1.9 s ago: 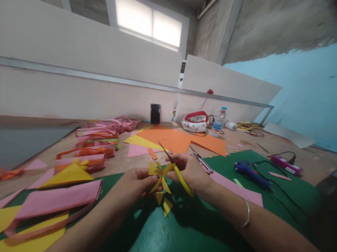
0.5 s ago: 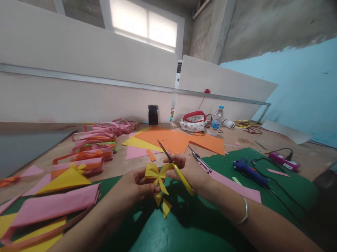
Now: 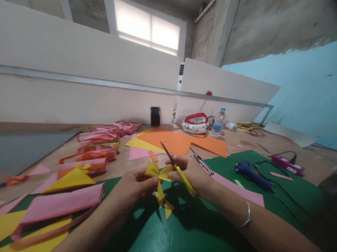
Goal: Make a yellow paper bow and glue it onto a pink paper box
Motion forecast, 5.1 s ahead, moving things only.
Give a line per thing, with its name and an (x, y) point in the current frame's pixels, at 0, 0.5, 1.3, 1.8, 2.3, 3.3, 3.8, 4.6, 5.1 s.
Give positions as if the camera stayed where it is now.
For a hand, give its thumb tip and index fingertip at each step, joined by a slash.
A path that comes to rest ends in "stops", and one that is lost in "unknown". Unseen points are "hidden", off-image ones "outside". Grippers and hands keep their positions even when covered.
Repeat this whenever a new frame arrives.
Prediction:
yellow paper bow: (158, 175) (153, 171) (147, 167) (147, 168) (148, 167) (148, 167) (145, 164) (157, 177) (157, 177)
yellow-handled scissors: (176, 166) (177, 164) (177, 179) (176, 179) (177, 180) (178, 179) (181, 164) (176, 166) (176, 166)
left hand: (165, 178)/(163, 180) (160, 172)/(157, 173) (155, 170)/(152, 164) (154, 170)/(152, 165) (153, 169)/(152, 164) (154, 171)/(153, 165) (152, 167)/(151, 165) (163, 179)/(162, 177) (163, 179)/(162, 175)
right hand: (166, 178)/(165, 165) (165, 176)/(165, 164) (168, 197)/(181, 189) (168, 197)/(181, 189) (167, 197)/(184, 187) (168, 196)/(182, 188) (168, 178)/(168, 166) (164, 179)/(164, 163) (165, 179)/(163, 164)

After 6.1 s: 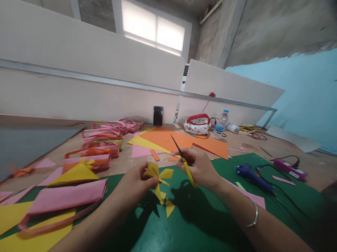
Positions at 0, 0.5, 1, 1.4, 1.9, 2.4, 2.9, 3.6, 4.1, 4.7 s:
yellow paper bow: (158, 176) (166, 195) (163, 191) (164, 176) (156, 172) (151, 169) (147, 167) (150, 167) stops
yellow-handled scissors: (184, 160) (168, 175) (176, 169) (183, 161) (180, 163) (182, 172) (182, 173) (181, 177) stops
left hand: (165, 179)/(162, 175) (170, 199)/(171, 198) (168, 184)/(163, 183) (153, 154)/(165, 170) (166, 169)/(167, 172) unknown
right hand: (180, 163)/(176, 159) (166, 187)/(158, 169) (168, 180)/(163, 166) (170, 168)/(172, 154) (165, 172)/(168, 157) (177, 186)/(171, 174) (176, 188)/(173, 179) (174, 194)/(173, 178) (173, 197)/(177, 184) (176, 193)/(173, 176)

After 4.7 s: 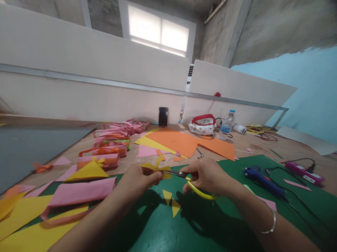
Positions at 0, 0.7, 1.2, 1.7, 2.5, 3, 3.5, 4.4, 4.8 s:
yellow paper bow: (156, 169) (158, 171) (159, 172) (158, 172) (164, 173) (159, 172) (160, 172) stops
yellow-handled scissors: (187, 178) (185, 179) (187, 179) (200, 163) (211, 164) stops
small yellow paper triangle: (167, 196) (167, 196) (167, 196) (167, 196) (167, 196) (167, 196) (168, 196) (172, 210) (172, 210)
left hand: (164, 174)/(160, 181) (164, 179)/(160, 183) (167, 178)/(162, 184) (167, 174)/(164, 181) (176, 175)/(170, 181) (167, 170)/(166, 170) unknown
right hand: (182, 193)/(179, 176) (179, 194)/(177, 179) (182, 193)/(180, 179) (206, 169)/(197, 166) (176, 177)/(177, 179) (195, 160)/(182, 149) (179, 189)/(167, 190) (181, 168)/(176, 172) (180, 173)/(168, 173)

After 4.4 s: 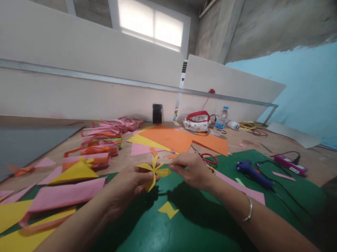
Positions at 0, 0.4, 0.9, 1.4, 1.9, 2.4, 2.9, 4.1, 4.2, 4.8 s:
yellow paper bow: (154, 170) (154, 171) (159, 175) (160, 175) (161, 175) (161, 174) (160, 173) (162, 174) stops
left hand: (158, 174)/(160, 170) (160, 178)/(162, 173) (166, 177)/(165, 173) (166, 178)/(164, 172) (164, 181)/(163, 173) (157, 185)/(162, 169) (167, 177)/(163, 177) (166, 175)/(162, 175) (167, 175)/(162, 177) unknown
right hand: (174, 165)/(169, 170) (172, 171)/(160, 171) (167, 177)/(165, 179) (167, 176)/(167, 178) (168, 174)/(169, 177) (169, 173)/(169, 176) (169, 174)/(169, 177) (166, 169)/(168, 164) (168, 172)/(167, 170) (169, 169)/(166, 170)

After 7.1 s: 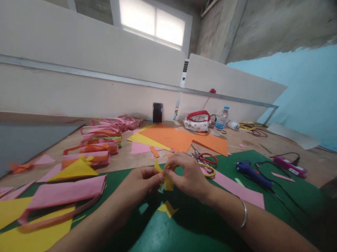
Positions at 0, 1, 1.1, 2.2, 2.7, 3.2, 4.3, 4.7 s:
yellow paper bow: (164, 176) (167, 192) (167, 192) (167, 192) (167, 192) (166, 195) (164, 175) (166, 176)
left hand: (168, 174)/(162, 185) (171, 176)/(164, 177) (171, 176)/(163, 179) (172, 170)/(164, 180) (167, 170)/(159, 173) (163, 165)/(159, 166) (166, 175)/(163, 180) (168, 177)/(165, 180)
right hand: (168, 170)/(166, 173) (165, 172)/(163, 169) (165, 170)/(163, 170) (173, 159)/(173, 156) (181, 166)/(173, 166) (175, 187)/(173, 188) (173, 163)/(167, 166) (170, 169)/(166, 156)

